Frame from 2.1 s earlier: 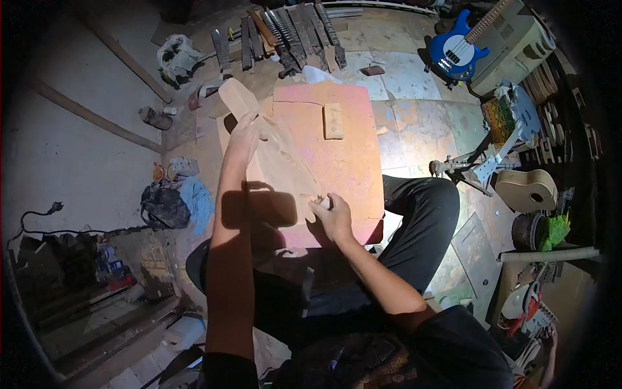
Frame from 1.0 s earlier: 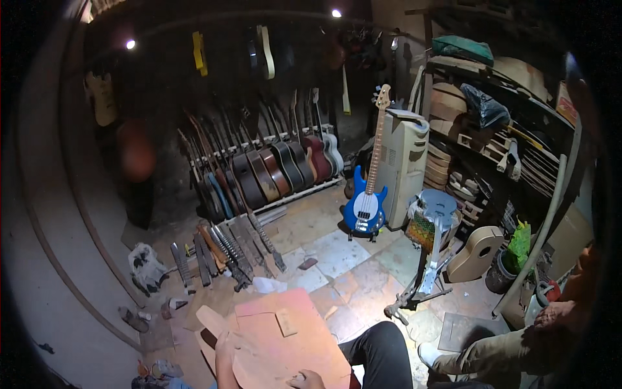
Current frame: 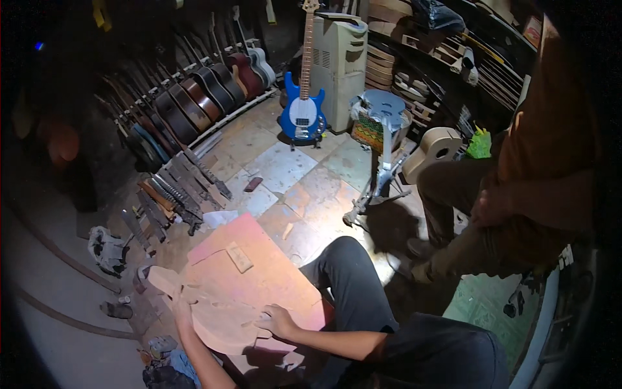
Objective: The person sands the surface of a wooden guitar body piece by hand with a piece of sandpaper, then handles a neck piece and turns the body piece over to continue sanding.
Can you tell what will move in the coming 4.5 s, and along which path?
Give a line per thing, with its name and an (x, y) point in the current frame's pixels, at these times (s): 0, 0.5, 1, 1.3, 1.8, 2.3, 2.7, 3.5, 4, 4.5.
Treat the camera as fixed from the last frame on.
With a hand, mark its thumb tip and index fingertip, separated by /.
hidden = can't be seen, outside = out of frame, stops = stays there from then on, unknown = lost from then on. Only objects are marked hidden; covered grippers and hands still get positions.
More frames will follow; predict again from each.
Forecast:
folded piece of sandpaper: (265, 317) (271, 314) (278, 322) (277, 324) (269, 316) (265, 319) (266, 320) (266, 313) (287, 319) (266, 313)
right hand: (255, 322)/(265, 316) (259, 320)/(270, 314) (267, 328)/(277, 323) (264, 328)/(275, 322) (258, 322)/(270, 316) (256, 322)/(266, 315) (259, 323)/(269, 318) (257, 320)/(265, 311) (283, 324)/(290, 312) (255, 324)/(264, 302)

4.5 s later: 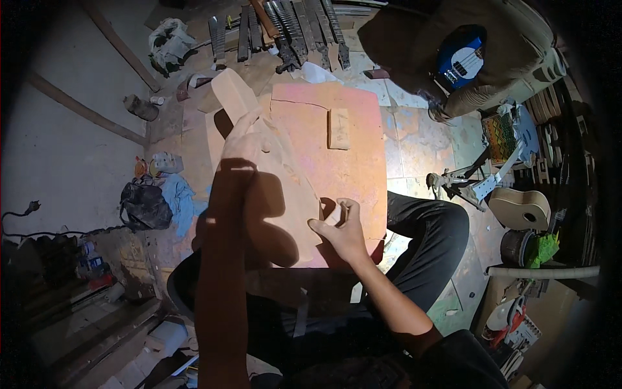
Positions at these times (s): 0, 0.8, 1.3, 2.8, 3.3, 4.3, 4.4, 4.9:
unfinished wooden guitar body: (272, 175) (274, 170) (281, 194) (301, 189) (305, 190) (297, 183) (296, 185) (290, 187)
folded piece of sandpaper: (332, 216) (339, 220) (313, 270) (326, 196) (331, 176) (357, 220) (358, 220) (351, 225)
left hand: (260, 142)/(258, 110) (285, 211)/(266, 184) (262, 238)/(251, 192) (301, 97)/(283, 78) (299, 101)/(283, 80) (286, 101)/(273, 82) (283, 101)/(270, 81) (276, 98)/(263, 82)
right hand: (311, 220)/(337, 201) (327, 214)/(325, 218) (295, 282)/(291, 273) (317, 198)/(335, 196) (313, 179)/(338, 180) (353, 228)/(353, 213) (355, 230)/(356, 209) (346, 222)/(355, 223)

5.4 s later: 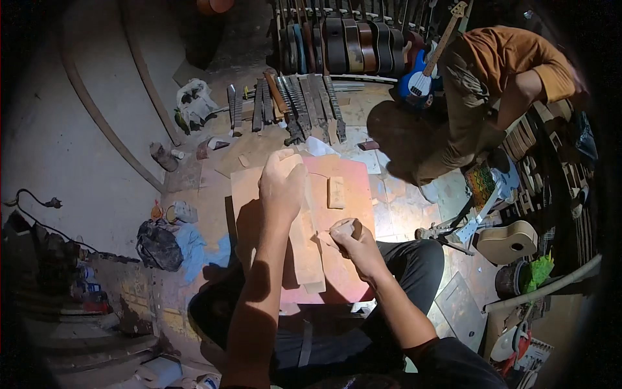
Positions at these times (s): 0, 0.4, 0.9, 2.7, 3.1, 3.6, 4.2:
unfinished wooden guitar body: (301, 224) (304, 223) (311, 224) (310, 223) (318, 222) (312, 223) (310, 222)
folded piece of sandpaper: (330, 234) (324, 215) (333, 238) (333, 242) (334, 213) (332, 240) (329, 235)
left hand: (299, 166)/(289, 156) (303, 166)/(294, 154) (310, 167)/(300, 154) (311, 167)/(301, 157) (318, 162)/(306, 151) (310, 166)/(279, 146) (309, 167)/(277, 147)
right hand: (332, 231)/(332, 232) (317, 220)/(328, 217) (321, 233)/(337, 233) (320, 234)/(339, 229) (323, 216)/(343, 209) (319, 239)/(339, 225) (317, 233)/(333, 215)

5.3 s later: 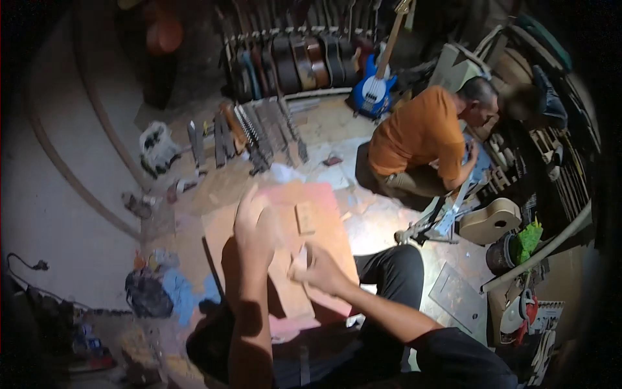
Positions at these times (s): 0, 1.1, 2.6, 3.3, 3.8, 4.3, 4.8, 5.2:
unfinished wooden guitar body: (279, 255) (268, 264) (275, 263) (275, 262) (277, 263) stops
folded piece of sandpaper: (298, 263) (285, 257) (310, 280) (293, 242) (286, 245) (294, 259) (301, 269) (292, 249)
left hand: (264, 211)/(253, 187) (252, 217)/(244, 195) (261, 217)/(250, 199) (260, 214)/(252, 202) (261, 215)/(253, 204) (266, 214)/(257, 204) stops
right hand: (289, 272)/(298, 251) (281, 269)/(289, 251) (315, 294)/(291, 270) (283, 249)/(294, 242) (280, 255)/(286, 250) (289, 268)/(294, 261) (295, 278)/(300, 269) (287, 258)/(296, 254)

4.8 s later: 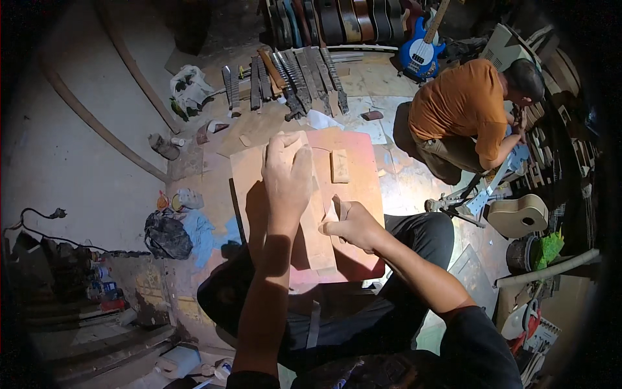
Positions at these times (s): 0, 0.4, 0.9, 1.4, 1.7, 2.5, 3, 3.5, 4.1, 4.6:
unfinished wooden guitar body: (310, 205) (309, 204) (306, 205) (305, 207) (296, 206) (303, 198) (306, 200) (307, 197) (302, 197) (308, 202)
folded piece of sandpaper: (329, 216) (323, 193) (325, 215) (358, 213) (358, 231) (336, 241) (344, 254) (339, 253) (351, 254) (329, 222)
left hand: (301, 146)/(292, 136) (299, 148)/(292, 138) (293, 147)/(286, 137) (304, 169)/(273, 145) (293, 205)/(261, 182) (312, 217)/(299, 190) (320, 236)/(296, 183) (317, 223)/(303, 192) (305, 230)/(299, 213) (307, 220)/(304, 210)
right hand: (322, 225)/(328, 216) (316, 202)/(327, 199) (315, 222)/(323, 219) (347, 227)/(352, 207) (344, 242)/(352, 242) (332, 245)/(316, 221) (349, 268)/(322, 242) (342, 263)/(323, 236) (349, 272)/(333, 253) (325, 237)/(322, 228)

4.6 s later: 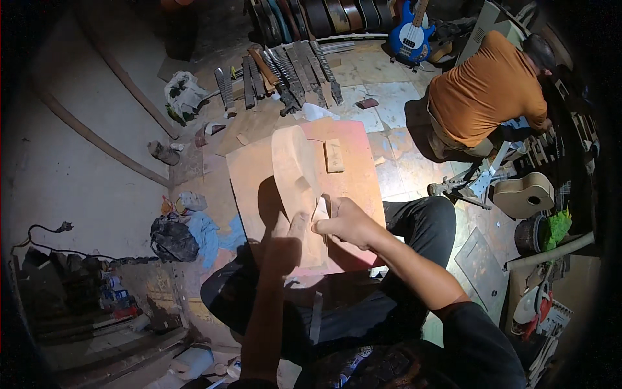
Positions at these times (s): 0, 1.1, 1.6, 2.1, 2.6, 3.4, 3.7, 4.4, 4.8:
unfinished wooden guitar body: (298, 194) (301, 201) (290, 201) (285, 196) (286, 198) (273, 191) stops
folded piece of sandpaper: (320, 213) (335, 243) (319, 218) (304, 193) (303, 189) (331, 241) (335, 230) stops
left hand: (299, 213)/(296, 203) (305, 224)/(300, 214) (294, 219)/(292, 206) (300, 222)/(293, 205) (303, 232)/(293, 211) (265, 180)/(229, 140) (267, 187)/(234, 144) stops
right hand: (315, 228)/(314, 220) (322, 255)/(333, 259) (308, 228)/(314, 214) (294, 204)/(303, 191) (295, 197)/(309, 179) (323, 249)/(325, 248) (325, 239)/(329, 236) stops

